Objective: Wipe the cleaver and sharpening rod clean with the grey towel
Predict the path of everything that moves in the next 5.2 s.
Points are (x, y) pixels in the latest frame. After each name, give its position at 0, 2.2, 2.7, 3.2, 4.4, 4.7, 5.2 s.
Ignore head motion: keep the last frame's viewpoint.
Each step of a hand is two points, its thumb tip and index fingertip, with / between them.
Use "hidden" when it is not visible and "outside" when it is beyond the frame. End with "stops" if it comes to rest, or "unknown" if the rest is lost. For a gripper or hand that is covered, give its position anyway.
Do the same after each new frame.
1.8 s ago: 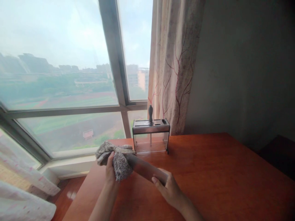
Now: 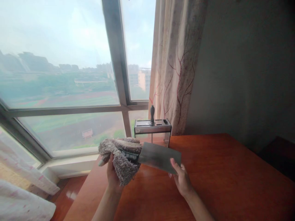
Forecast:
grey fluffy towel: (121, 158) hidden (130, 160) (116, 153) (129, 156) (123, 160) (115, 158)
steel cleaver with dark handle: (153, 157) (146, 162) (149, 165) (145, 168) (148, 169) (151, 163) (151, 159)
right hand: (172, 160)/(170, 168) (167, 162)/(167, 173) (158, 178)/(160, 187) (157, 184)/(158, 192) (156, 181)/(153, 178) (160, 177)/(159, 180) (166, 169)/(166, 181)

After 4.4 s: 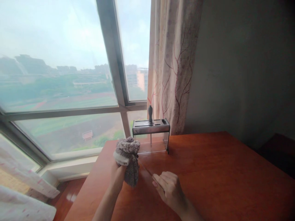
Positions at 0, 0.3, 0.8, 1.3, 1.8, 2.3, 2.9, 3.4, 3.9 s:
grey fluffy towel: (128, 157) (121, 162) (114, 159) (131, 164) (116, 160) (103, 160) (120, 161) (134, 166) (131, 165)
steel cleaver with dark handle: (147, 170) (150, 163) (150, 160) (150, 162) (143, 167) (143, 164) (142, 170) (149, 165) (147, 163)
left hand: (131, 159)/(129, 154) (115, 156)/(117, 152) (103, 156)/(108, 148) (133, 157)/(136, 153) (112, 156)/(115, 151) (92, 159)/(100, 149) (119, 155)/(122, 148) (136, 158)/(142, 154) (131, 157)/(131, 153)
right hand: (155, 182)/(152, 179) (160, 177)/(158, 180) (165, 169)/(165, 181) (157, 173)/(156, 181) (154, 179)/(153, 190) (161, 169)/(160, 184) (153, 181)/(154, 190) (154, 179)/(153, 186) (152, 179)/(153, 194)

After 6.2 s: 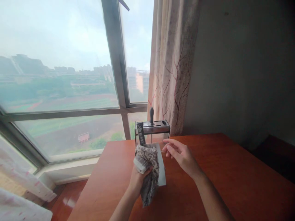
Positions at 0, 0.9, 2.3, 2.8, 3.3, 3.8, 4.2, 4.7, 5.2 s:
grey fluffy towel: (148, 169) (156, 173) (149, 169) (147, 167) stops
steel cleaver with dark handle: (158, 157) hidden (154, 114) (146, 107) (143, 112) (145, 125) (144, 137) stops
left hand: (154, 168)/(148, 157) (160, 176)/(162, 168) (153, 167)/(152, 160) (149, 163)/(148, 159) (149, 163)/(148, 158) (149, 162)/(147, 157) (149, 162)/(147, 156) (144, 158)/(147, 156) (143, 158)/(148, 156)

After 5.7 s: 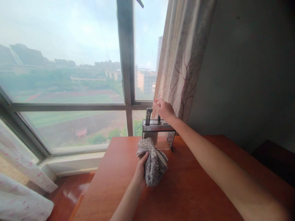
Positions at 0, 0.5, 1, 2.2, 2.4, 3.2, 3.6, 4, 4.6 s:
grey fluffy towel: (153, 161) (153, 161) (153, 161) (152, 161) (150, 160) (144, 158) (139, 153) (136, 155) (144, 156)
sharpening rod with black handle: (159, 123) (158, 123) (158, 123) (165, 104) (170, 134) (163, 147) (159, 148) (154, 161) (156, 163)
left hand: (149, 153)/(153, 151) (149, 153)/(153, 152) (149, 153)/(152, 152) (149, 153)/(152, 152) (147, 153)/(152, 151) (136, 153)/(140, 150) (136, 151)/(136, 145) (133, 150)/(135, 145) (144, 153)/(147, 153)
right hand: (154, 104)/(154, 102) (157, 112)/(156, 107) (157, 111)/(156, 104) (170, 77)/(170, 66) (169, 104)/(168, 95) (183, 151)/(184, 151) (180, 155)/(180, 154) (165, 161)/(163, 163) (164, 160)/(162, 169)

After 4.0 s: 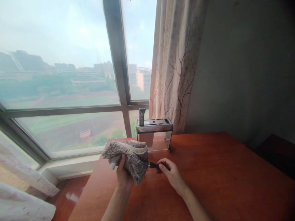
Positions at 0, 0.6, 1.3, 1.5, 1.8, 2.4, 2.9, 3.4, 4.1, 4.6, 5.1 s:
grey fluffy towel: (129, 158) (137, 159) (116, 160) (118, 160) (126, 160) (133, 158) (142, 160) (122, 155) (133, 158) (121, 156) (122, 155)
sharpening rod with black handle: (148, 165) (151, 167) (138, 169) (138, 169) (142, 172) (148, 166) (158, 163) (144, 160) (149, 166) (142, 160) (145, 160)
left hand: (126, 154)/(128, 148) (137, 156)/(141, 155) (112, 155)/(114, 149) (111, 155)/(114, 149) (120, 155)/(124, 149) (133, 153)/(135, 150) (151, 167)/(147, 159) (127, 152)/(126, 150) (136, 154)/(137, 152) (123, 152)/(125, 148) (123, 152)/(125, 149)
right hand: (159, 164)/(158, 166) (159, 163)/(157, 172) (153, 172)/(151, 173) (155, 169)/(151, 178) (153, 169)/(149, 181) (153, 171)/(152, 167) (159, 166)/(155, 171) (161, 166)/(159, 163) (157, 168)/(155, 169) (161, 167)/(159, 163) (168, 157)/(165, 161)

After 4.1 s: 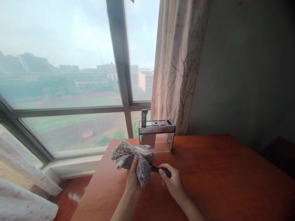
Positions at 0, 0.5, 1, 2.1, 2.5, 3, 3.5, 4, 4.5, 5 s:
grey fluffy towel: (136, 159) (123, 157) (124, 156) (139, 159) (138, 157) (134, 155) (138, 158) (127, 156) (136, 158) (132, 156)
sharpening rod with black handle: (152, 168) (145, 162) (147, 162) (154, 164) (153, 161) (151, 158) (154, 163) (143, 162) (152, 164) (150, 163)
left hand: (138, 156)/(139, 154) (125, 154)/(128, 149) (125, 154)/(128, 151) (143, 157)/(140, 154) (141, 155)/(137, 152) (142, 157)/(137, 153) (146, 159)/(141, 156) (133, 155)/(131, 153) (143, 159)/(140, 158) (138, 157)/(135, 155)
right hand: (159, 170)/(157, 171) (164, 169)/(162, 165) (171, 160)/(167, 163) (162, 169)/(160, 165) (166, 167)/(165, 161) (171, 163)/(168, 161) (162, 170)/(160, 166) (164, 171)/(160, 165) (164, 166)/(158, 166) (165, 166)/(158, 165)

